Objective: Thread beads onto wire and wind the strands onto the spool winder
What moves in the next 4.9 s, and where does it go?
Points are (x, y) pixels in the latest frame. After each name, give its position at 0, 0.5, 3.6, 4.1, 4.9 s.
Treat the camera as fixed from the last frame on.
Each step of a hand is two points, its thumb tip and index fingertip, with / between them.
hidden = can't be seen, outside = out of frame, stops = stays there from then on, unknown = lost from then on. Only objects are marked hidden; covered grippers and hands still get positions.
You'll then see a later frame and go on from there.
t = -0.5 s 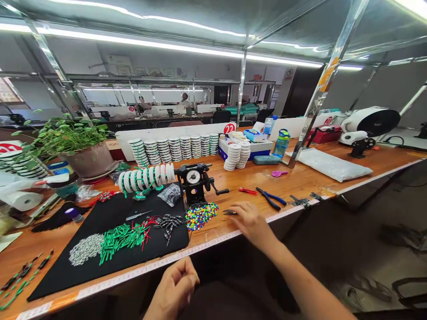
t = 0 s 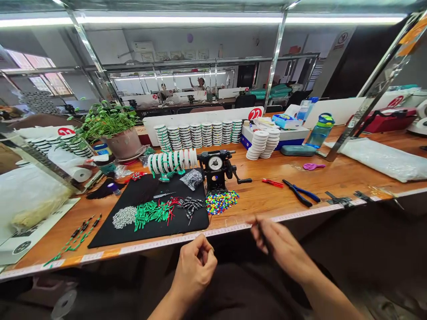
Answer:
black thread snips: (262, 234) (223, 269) (267, 207) stops
short thin dark cord: hidden hidden hidden (108, 193) (221, 271)
left hand: (214, 253)/(210, 260) (212, 261)/(210, 266) (137, 201)/(132, 205) (130, 185)/(125, 199) (226, 283)/(225, 285)
right hand: (259, 222)/(246, 225) (226, 264)/(228, 284) unknown

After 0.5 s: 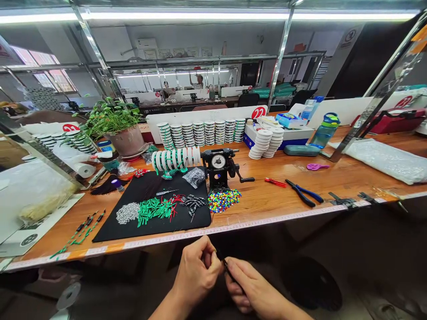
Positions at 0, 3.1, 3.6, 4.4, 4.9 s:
black thread snips: (225, 265) (271, 205) stops
short thin dark cord: hidden hidden (112, 188) (223, 266) (204, 251)
left hand: (214, 257)/(212, 261) (140, 197)/(135, 201) (133, 181)/(129, 195) (228, 278)/(227, 280) (216, 261)/(215, 257)

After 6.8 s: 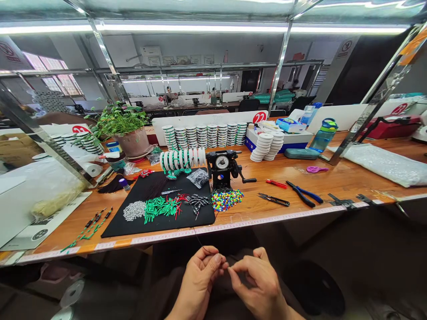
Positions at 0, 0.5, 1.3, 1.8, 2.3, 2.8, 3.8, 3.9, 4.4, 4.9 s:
short thin dark cord: (204, 248) (203, 247) (206, 254) (205, 258) (209, 269) (209, 269) (232, 265) (234, 264) (239, 251) (232, 258)
small red tube bead: hidden hidden hidden hidden hidden hidden hidden hidden (177, 217) (230, 259)
left hand: (223, 254)/(218, 252) (224, 255)/(218, 253) (216, 253)/(218, 261) (225, 265)/(228, 269) (230, 272)/(232, 273) (230, 274)/(232, 274) (173, 219)/(172, 223) (174, 221)/(175, 223) (181, 217)/(179, 224) (233, 262)/(226, 266)
right hand: (232, 267)/(235, 280) (232, 265)/(235, 277) (225, 251)/(215, 251) (226, 259)/(218, 256) (229, 268)/(223, 275) (230, 268)/(234, 284) (237, 259)/(239, 273) (237, 258)/(240, 273) (240, 249)/(241, 258) (229, 248)/(228, 255)

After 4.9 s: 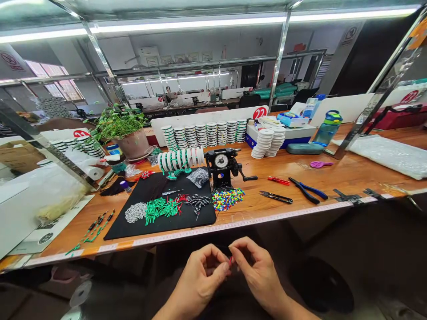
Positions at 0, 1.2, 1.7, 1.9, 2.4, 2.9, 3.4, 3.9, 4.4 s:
short thin dark cord: (233, 259) (223, 246) (229, 246) (231, 245) (229, 245) (212, 240) (195, 234) (211, 233) (220, 224)
small red tube bead: (231, 260) (224, 255) hidden hidden hidden hidden hidden hidden hidden
left hand: (233, 263)/(227, 267) (224, 251)/(228, 252) (227, 255)/(224, 268) (228, 256)/(227, 265) (230, 254)/(230, 264) (211, 251)/(210, 262) (196, 237)/(195, 248) (213, 239)/(213, 242) (221, 229)/(221, 231)
right hand: (230, 249)/(229, 256) (227, 262)/(226, 271) (225, 248)/(223, 260) (226, 251)/(224, 262) (223, 251)/(223, 259) (216, 230)/(212, 231) (213, 202)/(212, 206) (234, 238)/(227, 235) (227, 253)/(222, 255)

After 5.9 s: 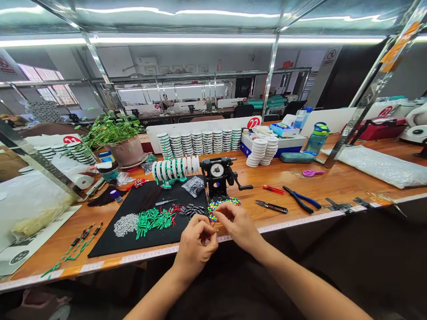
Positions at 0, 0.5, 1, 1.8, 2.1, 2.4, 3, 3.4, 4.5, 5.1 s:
short thin dark cord: (215, 228) (218, 237) (216, 229) (214, 227) (214, 230) (217, 235) (215, 231) (217, 238) (218, 236) (214, 229)
left hand: (215, 233)/(217, 238) (218, 239)/(218, 244) (214, 234)/(220, 239) (217, 243)/(219, 237) (214, 232)/(212, 238) (214, 238)/(216, 242) stops
right hand: (215, 213)/(216, 218) (225, 248)/(219, 252) (210, 219)/(213, 223) (209, 222)/(211, 226) (220, 223)/(220, 224) (222, 248)/(215, 250) (210, 219)/(211, 223) (219, 248)/(219, 252) (215, 247)/(215, 250) (208, 224)/(210, 229)

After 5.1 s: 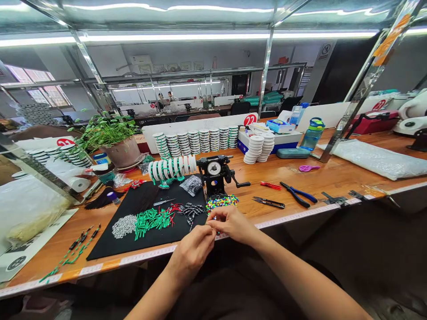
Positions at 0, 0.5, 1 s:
right hand: (206, 223)/(209, 227) (220, 248)/(215, 251) (207, 225)/(209, 229)

